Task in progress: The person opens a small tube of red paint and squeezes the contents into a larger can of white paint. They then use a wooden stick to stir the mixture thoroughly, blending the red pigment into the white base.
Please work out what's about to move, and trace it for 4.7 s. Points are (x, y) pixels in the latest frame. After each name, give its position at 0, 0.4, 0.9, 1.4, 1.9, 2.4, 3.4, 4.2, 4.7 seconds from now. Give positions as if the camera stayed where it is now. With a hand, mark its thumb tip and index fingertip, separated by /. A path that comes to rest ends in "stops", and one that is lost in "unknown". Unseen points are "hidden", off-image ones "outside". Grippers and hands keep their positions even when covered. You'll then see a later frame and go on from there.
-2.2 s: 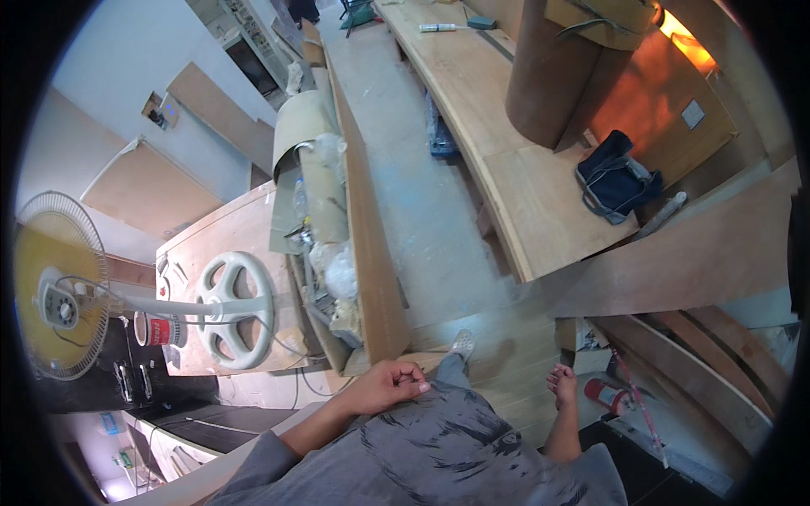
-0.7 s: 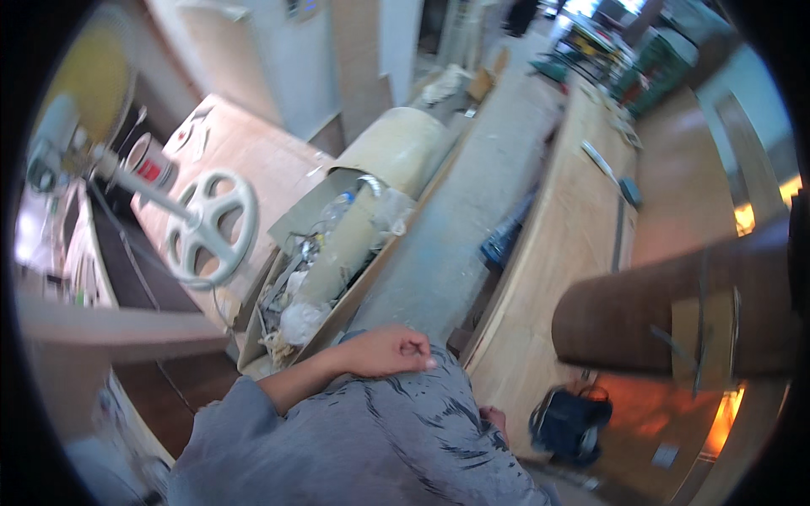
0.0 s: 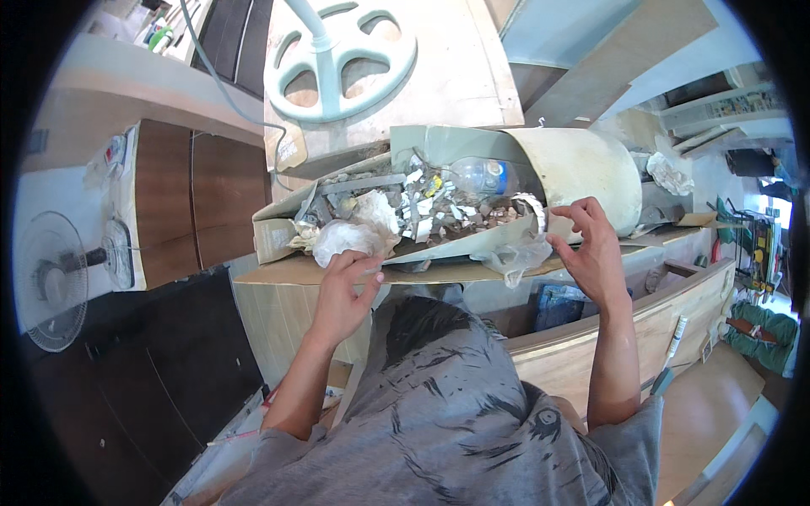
pale green folded sheet: (468, 243) (449, 235) (456, 211) (460, 226) (501, 230) stops
left hand: (379, 278)/(380, 260) (375, 246)/(377, 237) (381, 192)/(382, 183) (373, 224)/(380, 209) (498, 260)/(511, 243) (475, 241)/(483, 229) (655, 247)/(651, 243) (677, 174)/(672, 167) (682, 188)/(682, 181)
right hand: (558, 242)/(560, 215) (546, 239)/(541, 194) (557, 239)/(560, 188) (579, 258)/(587, 236) (598, 301)/(606, 278) (595, 292)/(602, 271) (718, 290)/(718, 292) (700, 192)/(696, 188) (686, 205)/(682, 196)

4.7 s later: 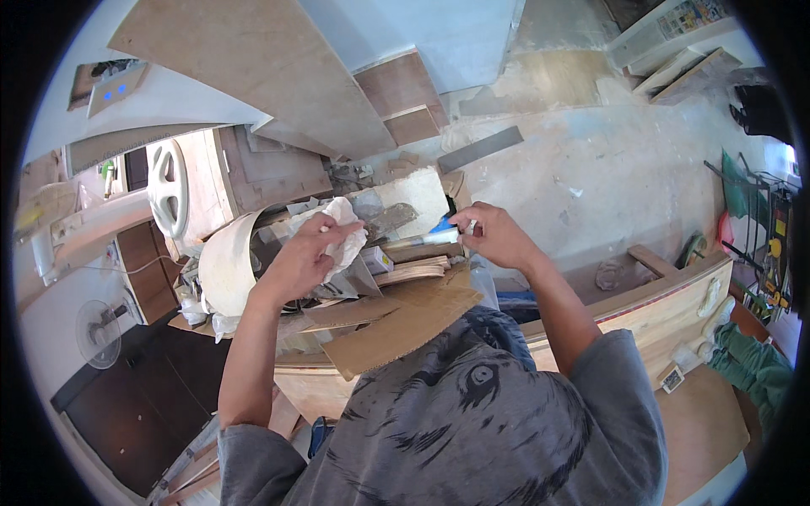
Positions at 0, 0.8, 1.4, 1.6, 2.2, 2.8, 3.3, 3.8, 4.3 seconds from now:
thin wooden stick: hidden hidden hidden hidden (326, 262) (434, 210) (206, 301) (196, 371) (173, 334)
crumpled white paper: (342, 234) (279, 272) (239, 265) (238, 264) (240, 260) (297, 230) (282, 250) stops
shiny metal strip: (424, 239) (372, 240) (367, 237) (358, 244) hidden hidden hidden hidden hidden
left hand: (326, 260)/(352, 238) (262, 319)/(280, 302) (239, 319)/(237, 301) (237, 320)/(236, 302) (242, 310)/(242, 297) (281, 262)/(271, 212) (200, 349)/(191, 330) (210, 393)/(203, 389) (208, 388)/(212, 389)
right hand: (465, 239)/(457, 225) (426, 232)/(423, 213) (425, 217)/(427, 210) (414, 226)/(415, 217) (349, 252)/(363, 244) (596, 186)/(608, 205) (281, 167)/(298, 154) (180, 329)/(172, 329) (167, 308)/(169, 302)

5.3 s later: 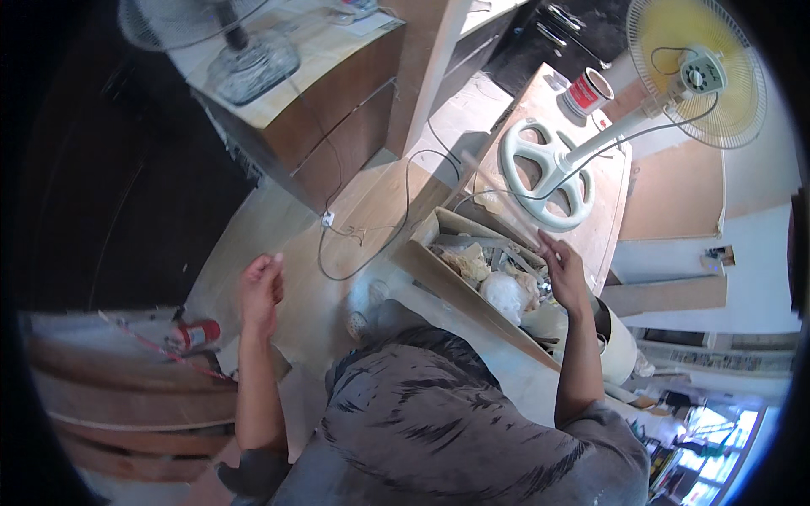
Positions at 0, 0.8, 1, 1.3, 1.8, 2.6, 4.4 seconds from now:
thin wooden stick: (504, 200) (503, 173) (487, 152) (494, 131) (543, 73) (551, 97) (601, 66)
left hand: (279, 255)/(275, 273) (418, 144)/(423, 142) (462, 120)/(460, 127) (494, 97)/(490, 105) (554, 52)/(551, 61) (551, 86)/(541, 84) (601, 64)/(594, 63)
right hand: (546, 250)/(543, 231) (515, 220)/(515, 214) (499, 211)/(500, 206) (495, 173)/(501, 173) (525, 98)/(531, 108) (554, 105)/(551, 111) (604, 67)/(603, 77)

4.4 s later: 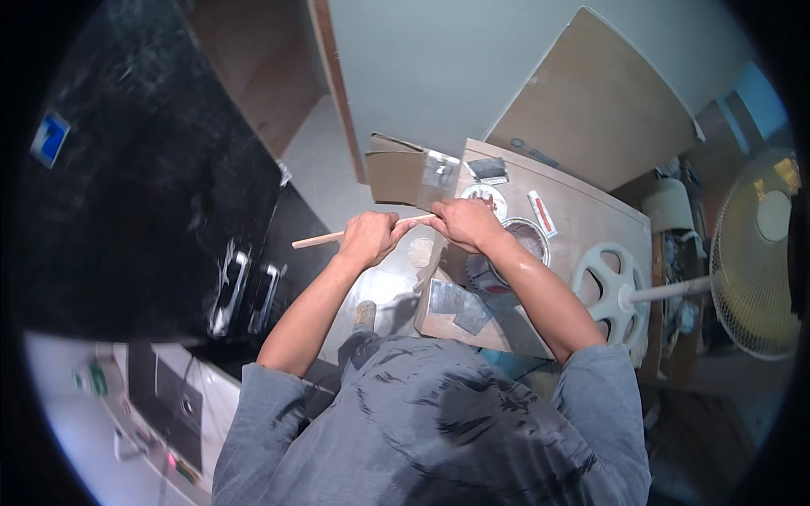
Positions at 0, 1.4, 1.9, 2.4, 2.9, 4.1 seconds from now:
thin wooden stick: (408, 221) (469, 165) (508, 177) (490, 150) (553, 194) (501, 264)
left hand: (414, 226)/(390, 234) (475, 166)/(449, 162) (509, 180)/(492, 166) (486, 149)/(468, 136) (518, 132)/(484, 137) (479, 176)/(509, 184)
right hand: (427, 222)/(444, 220) (482, 170)/(492, 189) (516, 182)/(521, 203) (494, 144)/(497, 171) (546, 187)/(535, 192) (505, 241)/(490, 241)

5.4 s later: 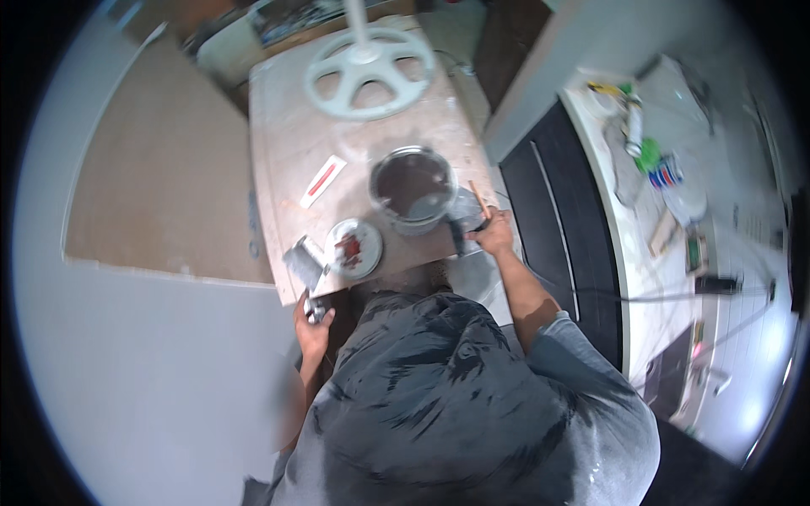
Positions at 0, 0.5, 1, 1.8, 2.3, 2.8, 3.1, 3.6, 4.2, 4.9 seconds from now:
thin wooden stick: (482, 207) (478, 232) (497, 222) (558, 269) (556, 252) (498, 227) (514, 216) hidden hidden (344, 251)
dark square scraper blade: (466, 237) (461, 227) (479, 248) (535, 264) (531, 248) (484, 222) (497, 223) hidden hidden (278, 267)
dark square scraper blade: (466, 206) (466, 206) (466, 206) (466, 206) (472, 205) (467, 203) (487, 212) (461, 261) (257, 383) (288, 316)
left hand: (332, 313)/(305, 293) (329, 311)/(318, 292) (460, 247)/(447, 217) (486, 241)/(466, 195) (480, 230)/(461, 193) (473, 225)/(450, 202) (482, 222)/(467, 209) (460, 267)/(453, 247) (271, 379)/(287, 354) (284, 328)/(301, 293)
right hand: (466, 238)/(487, 215) (451, 239)/(479, 211) (474, 237)/(500, 226) (542, 259)/(549, 260) (537, 244)/(545, 244) (481, 220)/(490, 219) (494, 217)/(501, 213) (593, 160)/(586, 120) (286, 342)/(262, 321) (329, 266)/(322, 245)

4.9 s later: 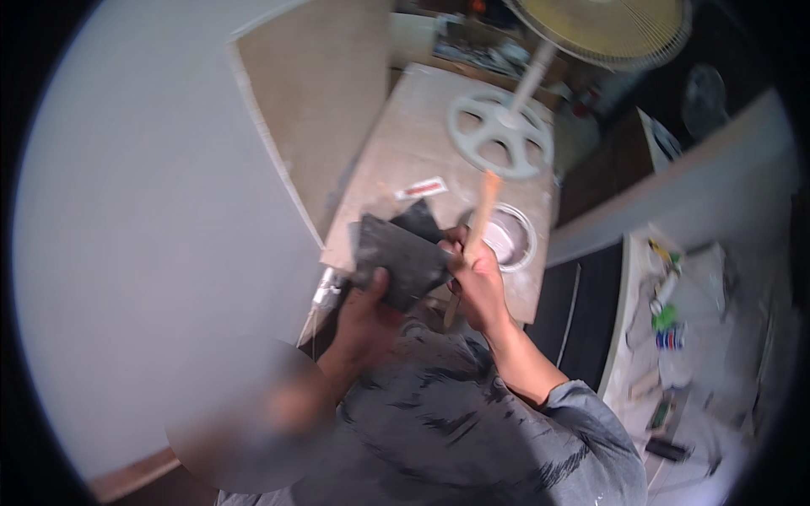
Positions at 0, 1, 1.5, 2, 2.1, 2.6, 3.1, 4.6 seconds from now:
thin wooden stick: (472, 247) (591, 256) (513, 237) (516, 233) (531, 231) (598, 257) (577, 272) (581, 286)
dark square scraper blade: (419, 221) (425, 224) (418, 220) (412, 215) (406, 212) (453, 239) (484, 250) hidden
dark square scraper blade: (401, 262) (400, 226) (406, 231) (421, 240) (427, 233) (473, 217) (510, 242) (508, 236)
left hand: (376, 270)/(401, 255) (385, 223)/(391, 223) (402, 239)/(401, 237) (407, 234)/(411, 239) (412, 231)/(412, 238) (457, 206)/(451, 227) (496, 213)/(495, 234) (490, 221)/(493, 233)
right hand: (454, 249)/(456, 232) (605, 259)/(597, 248) (509, 232)/(510, 235) (508, 227)/(509, 240) (526, 222)/(523, 234) (617, 250)/(601, 251) (605, 290)/(592, 281) (611, 305)/(599, 298)

